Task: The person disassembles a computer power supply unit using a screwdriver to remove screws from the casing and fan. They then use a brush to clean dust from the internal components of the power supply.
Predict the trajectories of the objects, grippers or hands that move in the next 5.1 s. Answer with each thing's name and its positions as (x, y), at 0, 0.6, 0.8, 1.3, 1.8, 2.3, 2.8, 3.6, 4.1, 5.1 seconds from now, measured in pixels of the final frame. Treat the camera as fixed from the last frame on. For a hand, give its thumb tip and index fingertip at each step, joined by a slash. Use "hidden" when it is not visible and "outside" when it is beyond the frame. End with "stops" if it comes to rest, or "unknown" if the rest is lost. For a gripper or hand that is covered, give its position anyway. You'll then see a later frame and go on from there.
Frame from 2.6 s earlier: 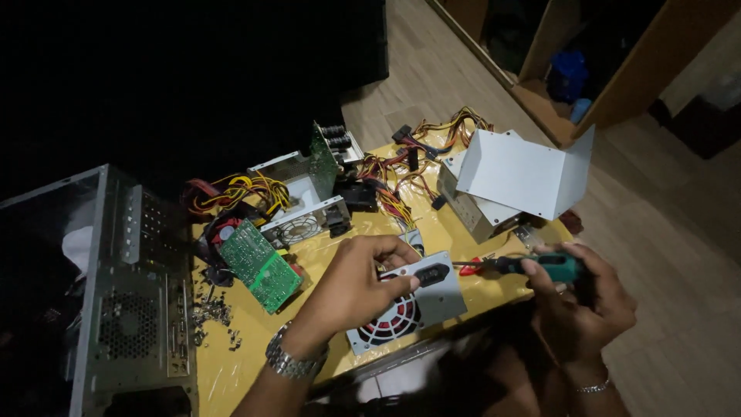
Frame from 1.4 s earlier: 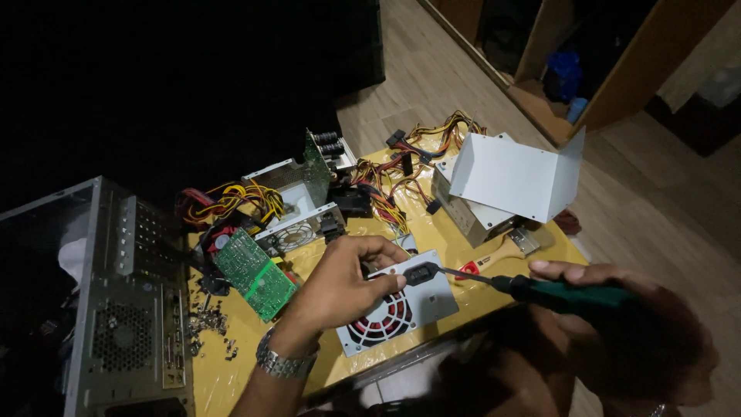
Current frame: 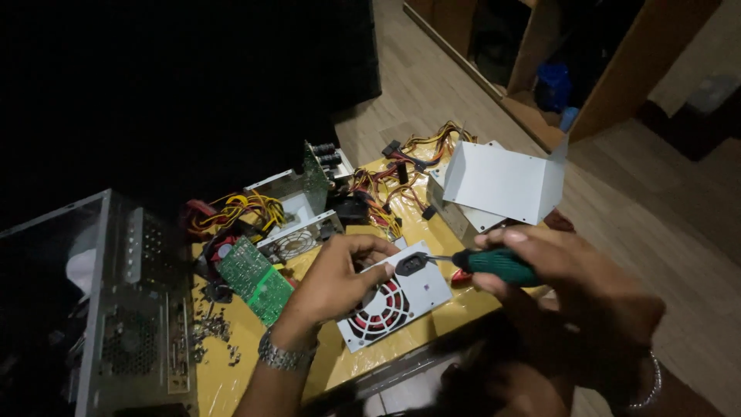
green-handled screwdriver: (489, 263) (502, 279) (521, 286) (483, 280) (467, 280) (467, 278) (453, 280) (452, 269) (453, 273) (437, 296)
right hand: (490, 284)/(508, 242) (497, 308)/(526, 256) (542, 331)/(596, 279) (499, 299)/(520, 251) (492, 256)/(458, 254) (473, 286)/(494, 248) (458, 298)/(484, 251) (470, 274)/(491, 244) (473, 270)/(492, 234) (451, 327)/(472, 289)

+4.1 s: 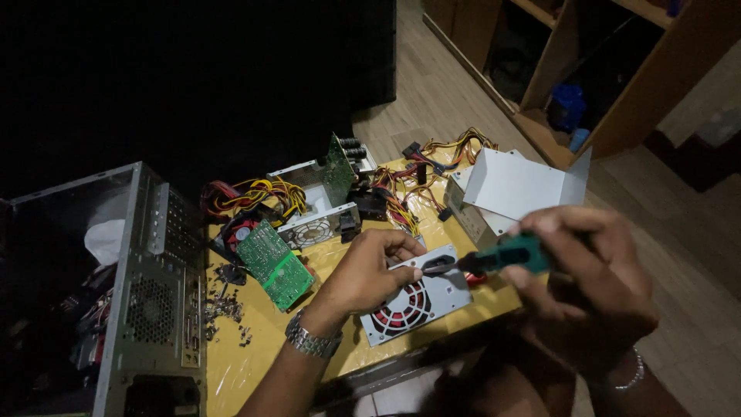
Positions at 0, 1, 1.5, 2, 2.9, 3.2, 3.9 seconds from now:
green-handled screwdriver: (492, 258) (480, 276) (480, 254) (477, 262) (482, 265) (483, 263) (485, 252)
right hand: (512, 257)/(535, 223) (491, 307)/(517, 270) (518, 265)/(519, 223) (480, 292)/(508, 237) (492, 290)/(512, 232) (492, 271)/(513, 237) (505, 256)/(532, 214)

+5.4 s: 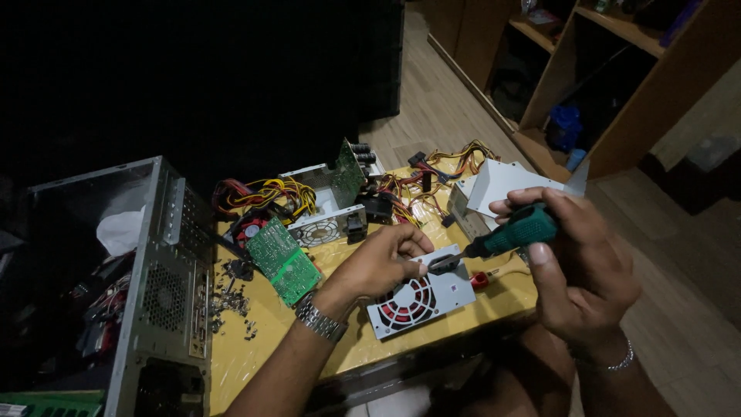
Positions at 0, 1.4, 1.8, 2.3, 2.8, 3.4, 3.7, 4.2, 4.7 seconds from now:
open power supply unit with red fan: (421, 292) (422, 292) (420, 293) (416, 295) (419, 295) (416, 296) (392, 284) (403, 281) (412, 288)
green-handled screwdriver: (500, 239) (519, 236) (480, 252) (455, 263) hidden hidden hidden (498, 319) (442, 351)
left hand: (425, 270)/(431, 254) (429, 270)/(435, 265) (426, 270)/(429, 251) (424, 266)/(425, 245) (422, 281)/(432, 261) (424, 290)/(430, 266) (422, 305)/(435, 283) (431, 307)/(443, 289) (389, 364)/(406, 350)
right hand: (536, 244)/(546, 197) (544, 235)/(565, 188) (450, 283)/(442, 265) (457, 290)/(427, 264) (487, 292)/(460, 266) (477, 293)/(457, 267) (476, 300)/(459, 288) (472, 311)/(471, 307) (404, 343)/(417, 355)

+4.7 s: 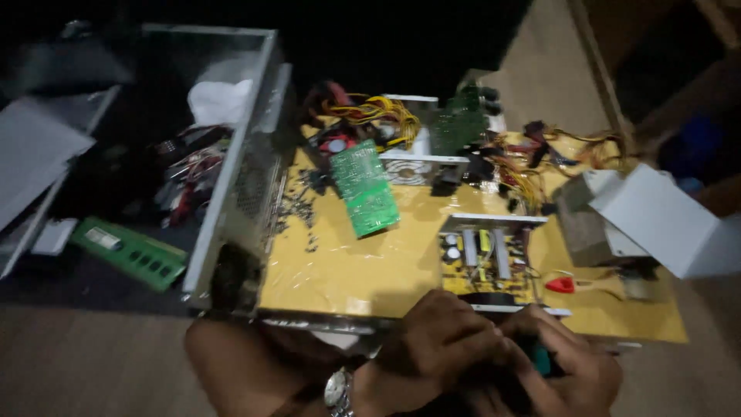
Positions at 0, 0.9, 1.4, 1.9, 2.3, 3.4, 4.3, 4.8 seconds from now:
green-handled screwdriver: (540, 358) hidden hidden (560, 336) (502, 323) (542, 346) (668, 375) outside
small screw: hidden hidden hidden hidden (389, 273) (443, 297) (551, 327) (572, 320)
left hand: (494, 355)/(512, 345) (320, 244)/(313, 235) (315, 225)/(316, 221) (367, 267)/(366, 256) (378, 274)/(380, 259) (444, 303)/(449, 288) (536, 327)/(542, 293) (539, 295)/(534, 291)
right hand: (498, 331)/(501, 347) (438, 394)/(425, 359) (433, 378)/(426, 351) (622, 343)/(592, 331) (548, 357)/(532, 329) (554, 360)/(556, 333) outside/(736, 381) outside

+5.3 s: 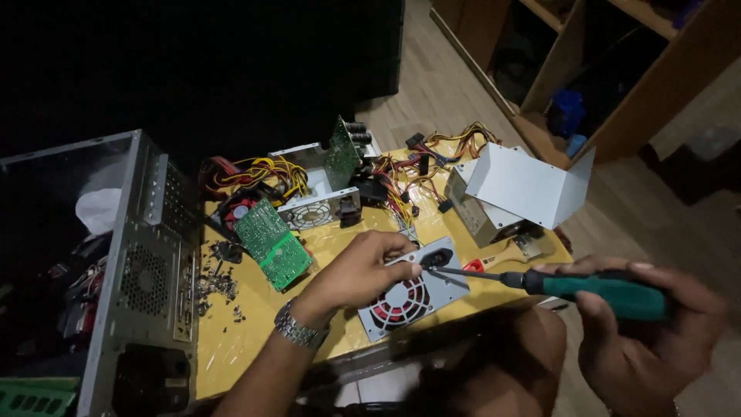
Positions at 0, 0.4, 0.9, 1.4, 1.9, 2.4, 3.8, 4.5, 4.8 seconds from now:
open power supply unit with red fan: (410, 290) (412, 288) (412, 285) (413, 282) (405, 277) (406, 278) (393, 285) (391, 283) (386, 284)
green-handled screwdriver: (556, 286) (534, 277) (486, 278) (472, 246) (461, 238) (460, 249) (482, 273) (457, 276) (455, 280)
small screw: (425, 268) (416, 265) (404, 258) hidden hidden hidden hidden hidden hidden
left hand: (425, 267)/(405, 276) (421, 267)/(404, 273) (415, 265)/(414, 268) (409, 261)/(407, 268) (407, 254)/(396, 265) (407, 253)/(403, 263) (404, 258)/(412, 257) (405, 257)/(408, 267) (407, 258)/(402, 275)
right hand: (588, 292)/(638, 270) (555, 279)/(601, 262) (489, 315)/(503, 262) (476, 264)/(517, 198) (483, 250)/(508, 187) (457, 270)/(485, 214) (556, 315)/(510, 268) (493, 318)/(474, 277) (487, 301)/(466, 273)

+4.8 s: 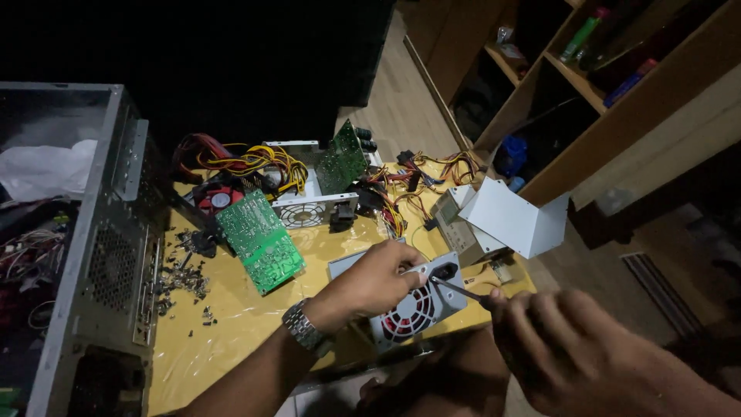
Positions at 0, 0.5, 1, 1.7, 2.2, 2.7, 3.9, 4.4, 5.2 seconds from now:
open power supply unit with red fan: (406, 299) (401, 305) (417, 289) (403, 288) (412, 264) (412, 264) (372, 292) (368, 292) (357, 295)
green-handled screwdriver: (484, 301) (495, 322) (636, 298) (435, 270) (431, 280) stops
wooden paintbrush with red tip: (489, 276) (489, 276) (489, 276) (489, 276) (489, 276) (489, 276) (479, 283) (518, 271) (453, 310)
left hand: (428, 274)/(420, 291) (431, 292)/(438, 291) (431, 300)/(436, 302) (354, 367)/(385, 330) (410, 365)/(377, 372) (428, 343)/(421, 297) (421, 343)/(422, 266) (422, 340)/(423, 263) (426, 353)/(420, 264)
right hand: (520, 324)/(501, 295) (543, 356)/(516, 320) (642, 323)/(642, 311) (436, 274)/(440, 278) (427, 328)/(427, 314) (427, 316)/(435, 323) (494, 310)/(484, 277) (511, 298)/(522, 287) (445, 317)/(441, 304)

